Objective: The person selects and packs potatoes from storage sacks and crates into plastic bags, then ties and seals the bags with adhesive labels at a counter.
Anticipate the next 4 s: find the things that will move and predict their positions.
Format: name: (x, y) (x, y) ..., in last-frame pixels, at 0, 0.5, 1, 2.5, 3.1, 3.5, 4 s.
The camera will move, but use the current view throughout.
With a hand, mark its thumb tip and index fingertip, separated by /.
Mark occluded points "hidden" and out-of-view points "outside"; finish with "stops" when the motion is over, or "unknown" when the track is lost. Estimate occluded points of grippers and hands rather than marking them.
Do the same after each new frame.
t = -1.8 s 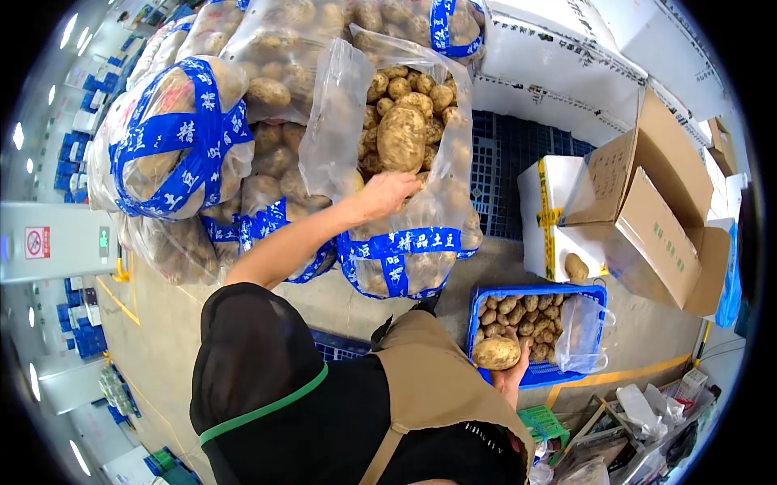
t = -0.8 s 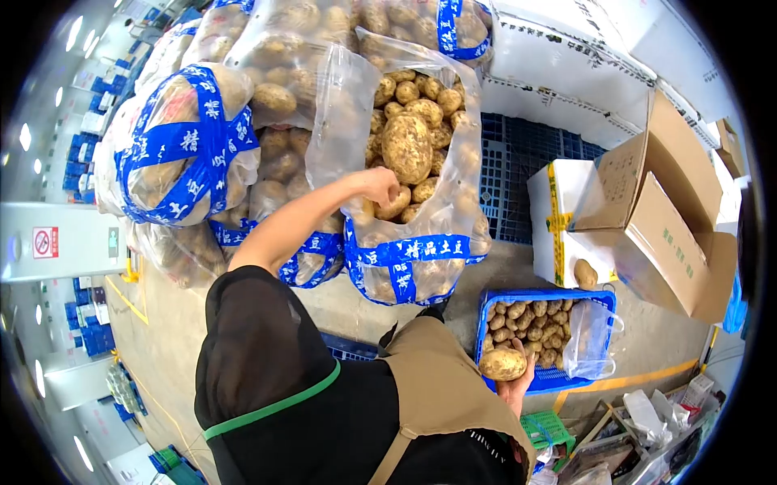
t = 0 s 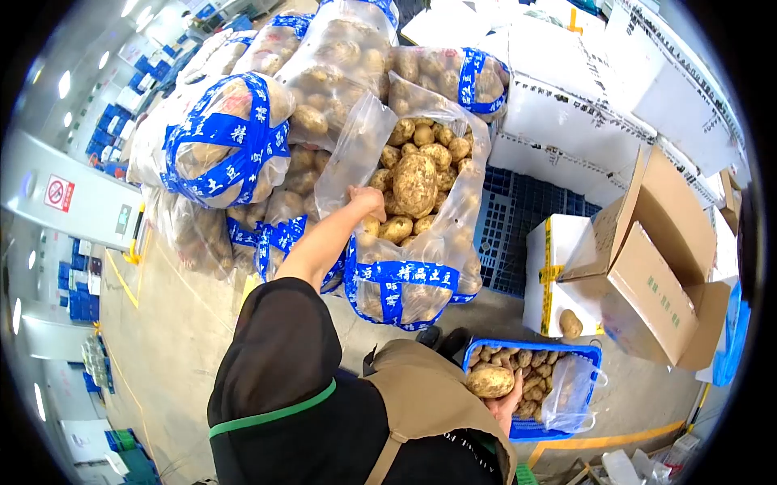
large oval potato: (489, 382) (503, 351) (420, 241) (489, 348) (472, 475) outside outside
long yellow potato: (369, 227) (381, 214) (366, 193) (512, 307) (510, 467) outside outside
large muddy potato: hidden hidden hidden (414, 116) (509, 402) (519, 484) outside
left hand: (380, 220)/(373, 204) (388, 221)/(381, 194) (365, 187)/(364, 167) (409, 127)/(396, 104) (498, 382)/(505, 364) (521, 470)/(529, 456) outside
right hand: (522, 370)/(502, 360) (534, 332)/(514, 325) (440, 208)/(423, 212) (524, 320)/(496, 313) (505, 478)/(500, 458) outside outside

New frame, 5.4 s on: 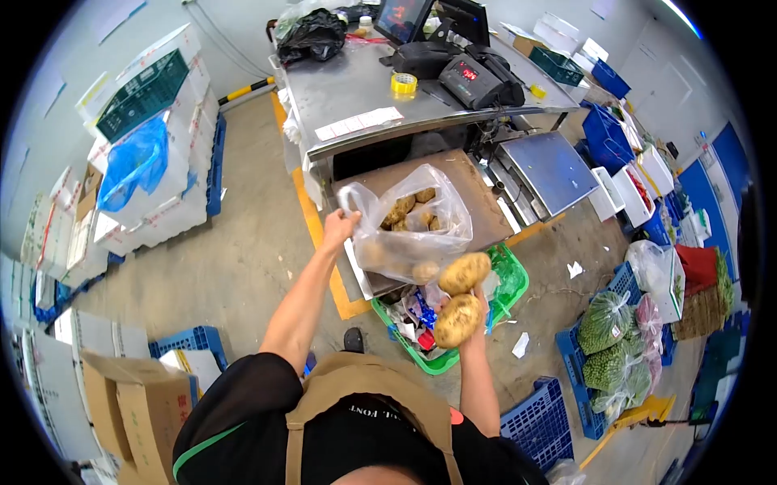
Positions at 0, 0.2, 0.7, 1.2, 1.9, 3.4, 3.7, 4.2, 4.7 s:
large oval potato: (456, 320) (432, 274) hidden hidden hidden hidden hidden hidden hidden
long yellow potato: (465, 273) (431, 227) (425, 188) (425, 188) (425, 188) (419, 199) (413, 198) (414, 214) (414, 214)
large muddy potato: (398, 212) (398, 212) (398, 212) (398, 212) (398, 212) (430, 195) (424, 191) (434, 270) (414, 267)
clear plastic carrier bag of potatoes: (410, 227) (408, 219) (414, 196) (422, 212) (421, 217) (410, 166) (409, 155) (403, 158) (406, 172)
left hand: (360, 215)/(350, 211) (368, 196)/(369, 202) (362, 190)/(371, 193) (382, 182)/(402, 196) (363, 184)/(386, 196) (344, 81)/(366, 125) (357, 106)/(376, 145) (354, 128)/(367, 157) (359, 128)/(369, 159)
right hand: (478, 283)/(455, 283) (451, 235)/(427, 240) (442, 216)/(454, 213) (443, 243)/(451, 225) (443, 252)/(451, 238) (499, 205)/(495, 209) (435, 148)/(437, 141) (427, 250)/(441, 245) (425, 224)/(449, 226)

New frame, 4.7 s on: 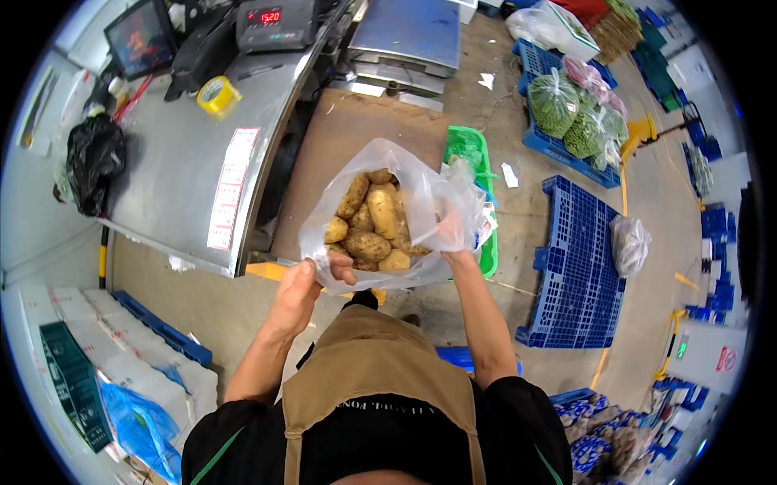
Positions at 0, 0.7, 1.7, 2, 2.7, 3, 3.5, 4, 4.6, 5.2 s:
large muddy potato: (419, 240) (446, 372) (437, 397) (440, 388) stops
left hand: (301, 258)/(346, 263) (501, 338)/(489, 327) (569, 387)/(571, 381) (592, 372)/(595, 371) (579, 448)/(578, 449) (568, 472)/(566, 474) outside outside outside (550, 483)/outside
right hand: (419, 220)/(435, 195) (486, 399)/(482, 388) (448, 422)/(442, 434) (458, 408)/(454, 407) (482, 440)/(478, 436) (476, 432)/(477, 429) (551, 473)/(548, 473) (544, 460)/(539, 461) (545, 461)/(540, 461) (548, 468)/(543, 469)

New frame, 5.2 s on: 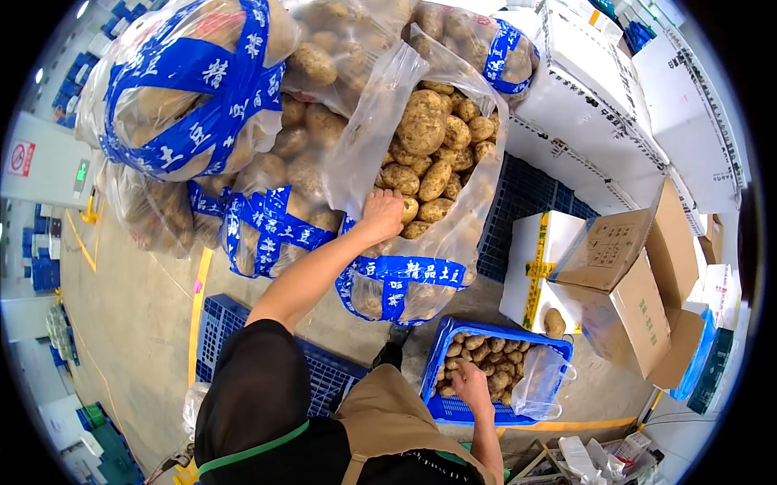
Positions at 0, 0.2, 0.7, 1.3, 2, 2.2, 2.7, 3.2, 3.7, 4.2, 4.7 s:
roundish yellow potato: (404, 209) (405, 206) (478, 334) (476, 394) (472, 393) (473, 395) (485, 418) (470, 484) outside outside outside
long mottled yellow potato: hidden hidden (393, 200) (393, 200) (399, 189) (427, 207) (449, 393) outside outside outside outside
left hand: (396, 224)/(393, 201) (403, 220)/(394, 196) (471, 350)/(482, 312) (385, 240)/(387, 233) (404, 184)/(398, 162) (418, 204)/(423, 182) (444, 399)/(456, 377) outside outside outside outside
right hand: (455, 373)/(458, 362) (461, 377)/(466, 365) (486, 346)/(486, 317) (489, 392)/(490, 378) (490, 395)/(490, 379) (497, 402)/(495, 381) (521, 443)/(515, 426) outside outside outside outside

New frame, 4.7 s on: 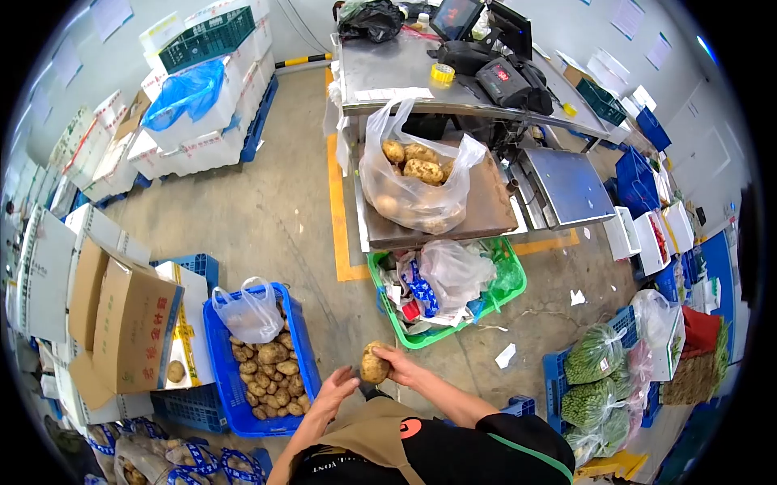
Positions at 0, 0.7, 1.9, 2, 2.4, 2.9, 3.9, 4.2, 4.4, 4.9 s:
roundish yellow potato: (375, 363) (287, 391) (283, 399) (291, 391) (295, 386) (295, 386) hidden hidden hidden hidden
left hand: (356, 379)/(350, 369) (290, 387)/(288, 383) (249, 383)/(248, 392) (264, 392)/(262, 402) (281, 412)/(283, 414) (319, 460)/(316, 457) outside outside outside outside
right hand: (375, 349)/(368, 349) (367, 370)/(369, 375) (333, 326)/(335, 320) (331, 324)/(333, 317) (338, 340)/(340, 334) (389, 356)/(392, 353) (220, 482)/(219, 473) outside outside outside

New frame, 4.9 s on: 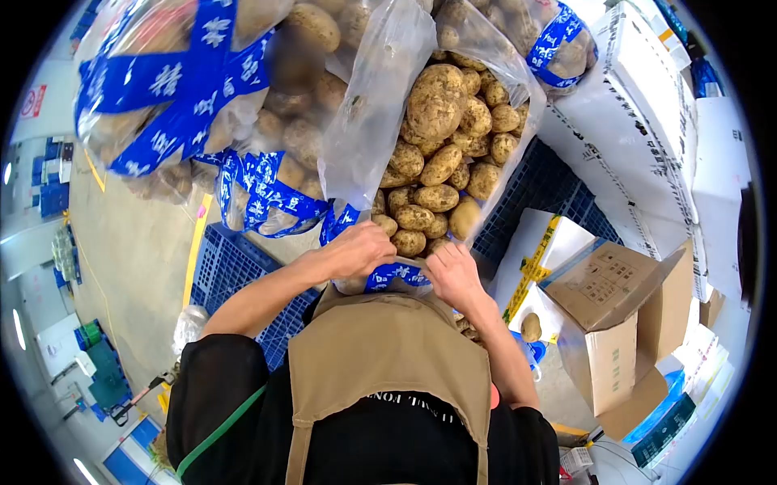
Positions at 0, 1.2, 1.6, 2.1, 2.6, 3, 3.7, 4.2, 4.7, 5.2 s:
extra-large muddy potato: (435, 104) (435, 104) (443, 100) (422, 170) (412, 185) stops
open clear potato sack with blue tape: (427, 164) (439, 159) (443, 144) (448, 136) (456, 137) (456, 137) (467, 113) (466, 103) (460, 118) (462, 122)
left hand: (389, 263)/(385, 258) (387, 185)/(371, 146) (409, 92)/(395, 106) (403, 77)/(396, 102) (469, 136)/(488, 106) (466, 111)/(475, 91) (507, 16)/(510, 3) (469, 31)/(480, 17) (493, 92)/(483, 62) (524, 128)/(530, 102)
right hand: (428, 271)/(434, 269) (441, 240)/(441, 236) (446, 129)/(485, 112) (427, 208)/(454, 155) (454, 167)/(466, 153) (471, 148)/(477, 162) (517, 77)/(529, 64) (538, 66)/(540, 72) (535, 114)/(556, 103) (538, 140)/(537, 144)

